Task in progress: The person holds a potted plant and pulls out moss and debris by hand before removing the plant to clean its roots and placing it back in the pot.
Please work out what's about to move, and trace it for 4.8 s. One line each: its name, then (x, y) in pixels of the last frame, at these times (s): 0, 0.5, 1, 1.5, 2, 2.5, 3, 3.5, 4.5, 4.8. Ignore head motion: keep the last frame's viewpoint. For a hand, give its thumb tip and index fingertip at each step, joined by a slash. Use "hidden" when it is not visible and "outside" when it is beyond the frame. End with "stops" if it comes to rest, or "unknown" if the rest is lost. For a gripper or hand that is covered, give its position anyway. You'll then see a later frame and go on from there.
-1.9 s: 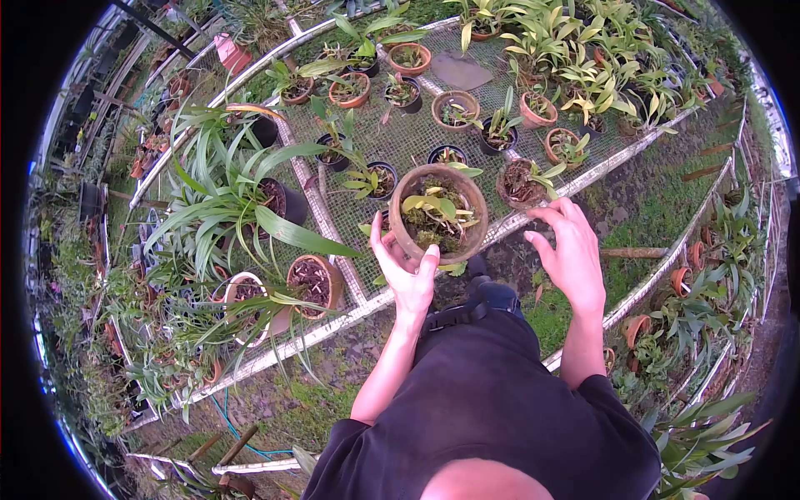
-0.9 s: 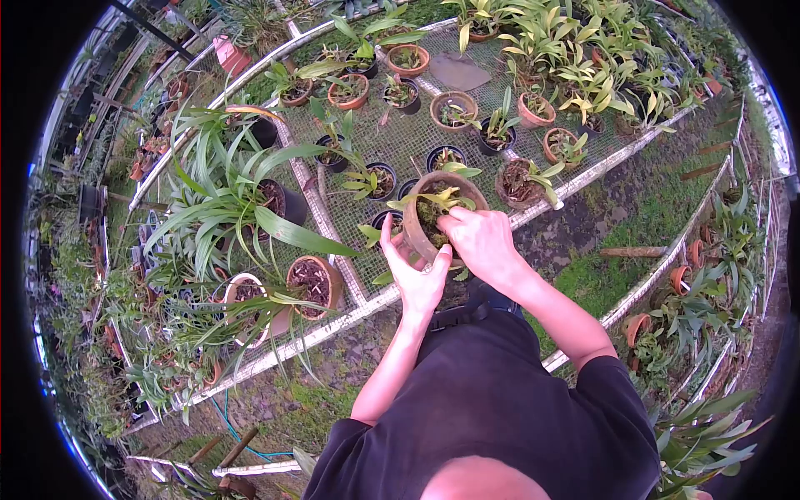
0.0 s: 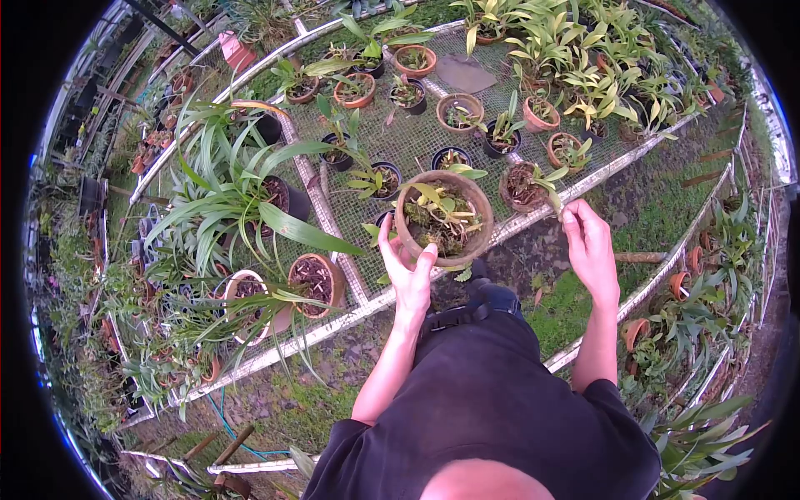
mossy terracotta pot with yellow-green orchid: (444, 217) (452, 220) (453, 229) (469, 237) (463, 234) (470, 237) (470, 240) (462, 233) (471, 240) (472, 239)
left hand: (433, 247)/(385, 215) (429, 252)/(401, 209) (424, 269)/(400, 218) (456, 271)/(401, 212) (448, 268)/(398, 210) (457, 272)/(403, 209) (462, 274)/(400, 220) (447, 265)/(390, 214) (458, 270)/(398, 213) (458, 267)/(398, 211)
right hand: (565, 214)/(568, 219) (554, 250)/(560, 237) (538, 228)/(534, 218) (508, 245)/(506, 239) (527, 231)/(529, 226) (537, 242)/(542, 227) (508, 248)/(507, 246) (555, 221)/(555, 220) (511, 242)/(516, 241) (517, 243)/(520, 234)

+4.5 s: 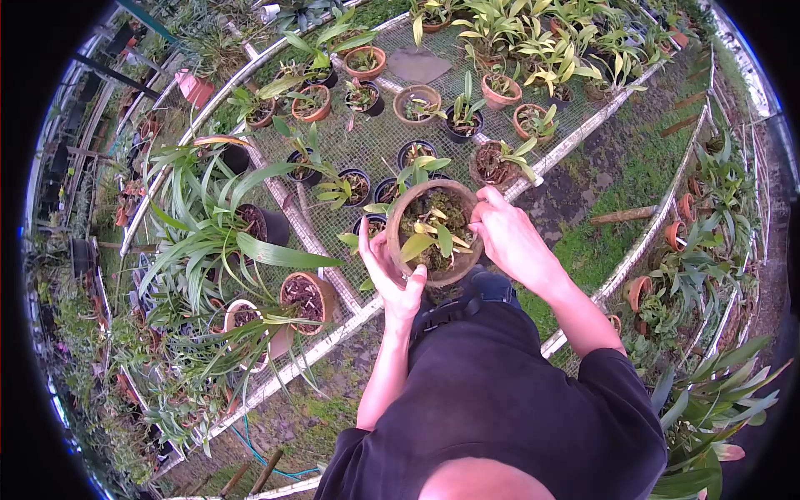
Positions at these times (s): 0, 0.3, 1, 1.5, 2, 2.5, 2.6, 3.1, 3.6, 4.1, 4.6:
mossy terracotta pot with yellow-green orchid: (435, 232) (436, 231) (421, 226) (426, 228) (424, 220) (417, 218) (417, 218) (411, 222) (427, 233) (428, 238) (440, 238)
left hand: (426, 266)/(359, 220) (426, 263)/(358, 218) (404, 262)/(357, 223) (405, 264)/(361, 222) (422, 255)/(359, 221) (414, 253)/(351, 224) (413, 253)/(351, 225) (392, 260)/(352, 222) (412, 269)/(361, 215) (406, 274)/(362, 219) (419, 274)/(377, 215)
right hand: (478, 226)/(483, 225) (483, 227)/(485, 217) (534, 206)/(534, 191) (499, 223)/(504, 215) (442, 252)/(452, 234) (441, 245)/(446, 237) (445, 245)/(450, 238) (524, 222)/(531, 219) (452, 223)/(455, 207) (478, 211)/(481, 209) (475, 229)/(476, 217)

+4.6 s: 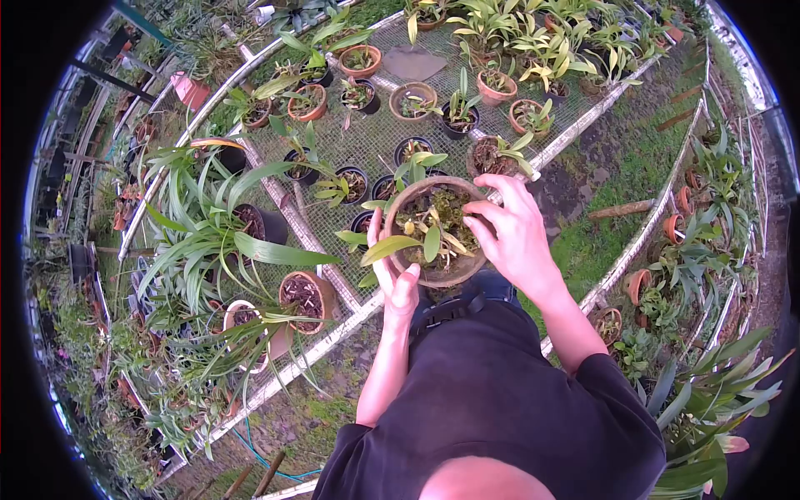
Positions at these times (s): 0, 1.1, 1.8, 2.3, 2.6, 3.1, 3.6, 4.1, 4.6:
mossy terracotta pot with yellow-green orchid: (439, 231) (425, 238) (420, 242) (411, 241) (410, 240) (442, 241) (379, 117) (358, 135) (363, 140)
left hand: (418, 267)/(375, 209) (388, 271)/(374, 228) (381, 272)/(374, 228) (371, 271)/(374, 231) (379, 270)/(372, 227) (420, 256)/(399, 206) (344, 132)/(345, 134) (339, 144)/(334, 146) (346, 142)/(337, 149)
right hand: (474, 221)/(475, 209) (556, 195)/(544, 199) (539, 212)/(544, 214) (532, 204)/(535, 211) (494, 237)/(502, 200) (471, 216)/(469, 216) (404, 108)/(402, 111) (374, 133)/(385, 135) (381, 146)/(391, 148)

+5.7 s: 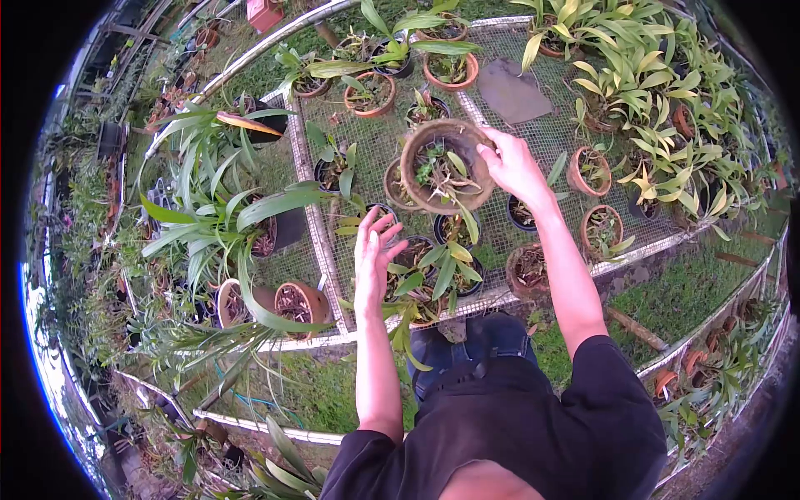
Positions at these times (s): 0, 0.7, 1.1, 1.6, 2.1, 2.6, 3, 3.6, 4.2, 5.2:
brown clay pot with small sparse orchid: (448, 166) (409, 370) (428, 402) (484, 381) (502, 374) (510, 378) (507, 373) (512, 385) (507, 380) (504, 395)
left hand: (373, 231)/(375, 208) (380, 402)/(373, 326) (387, 423)/(399, 357) (456, 389)/(457, 346) (479, 385)/(475, 341) (486, 391)/(480, 347) (481, 386)/(478, 343) (494, 396)/(486, 350) (479, 392)/(480, 346) (483, 412)/(473, 359)
right hand: (481, 147)/(479, 132) (414, 367)/(413, 349) (438, 404)/(443, 392) (496, 397)/(492, 391) (524, 383)/(529, 370) (542, 373)/(539, 366) (559, 392)/(557, 384) (509, 398)/(510, 386) (524, 384)/(525, 377) (526, 396)/(530, 387)

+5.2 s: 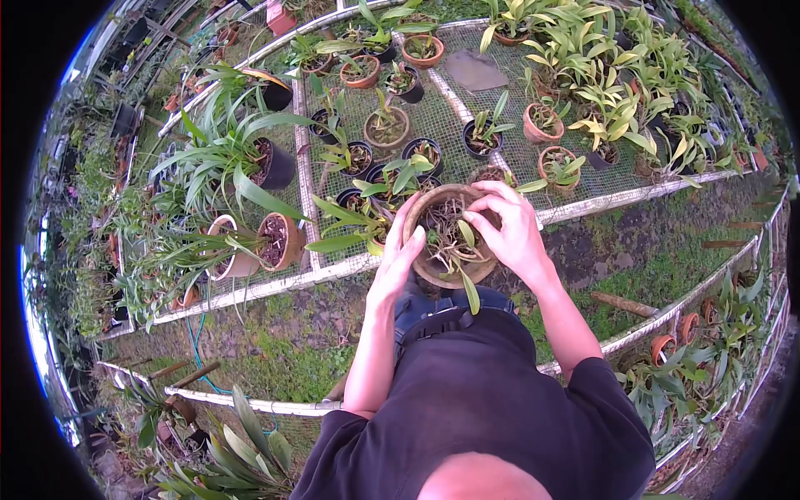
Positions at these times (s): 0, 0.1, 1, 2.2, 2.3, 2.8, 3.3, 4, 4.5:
left hand: (424, 230)/(417, 193) (418, 229)/(415, 195) (421, 218)/(423, 192) (440, 220)/(430, 186) (437, 221)/(427, 188) (423, 218)/(428, 188) (436, 208)/(431, 188) (418, 225)/(424, 191) (438, 250)/(435, 186)
right hand: (471, 217)/(474, 212) (478, 213)/(481, 210) (485, 209)/(487, 196) (445, 242)/(446, 223) (443, 240)/(447, 228) (460, 208)/(463, 208) (471, 235)/(464, 212) (545, 192)/(544, 183) (488, 231)/(487, 217)

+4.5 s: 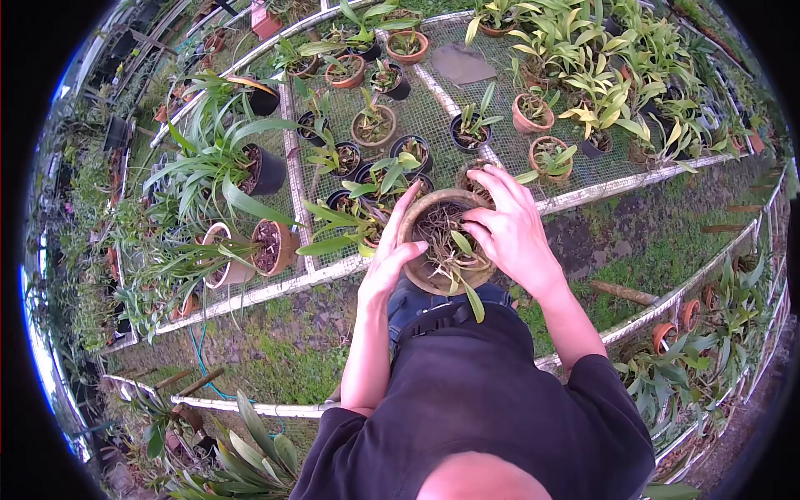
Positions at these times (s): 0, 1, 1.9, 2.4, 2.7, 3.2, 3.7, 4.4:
brown clay pot with small sparse orchid: (449, 241) (449, 242) (434, 226) (390, 207) (374, 205) (365, 225) (382, 218) (418, 188)
left hand: (423, 250)/(419, 185) (422, 250)/(417, 187) (403, 224)/(407, 184) (354, 200)/(367, 170) (348, 194)/(357, 163) (340, 206)/(355, 176) (356, 201)/(362, 171) (388, 175)/(385, 151)
right hand: (474, 229)/(472, 215) (468, 230)/(469, 220) (482, 201)/(480, 200) (483, 178)/(481, 177) (420, 210)/(430, 197) (358, 229)/(359, 218) (375, 220)/(378, 203) (413, 174)/(420, 173)

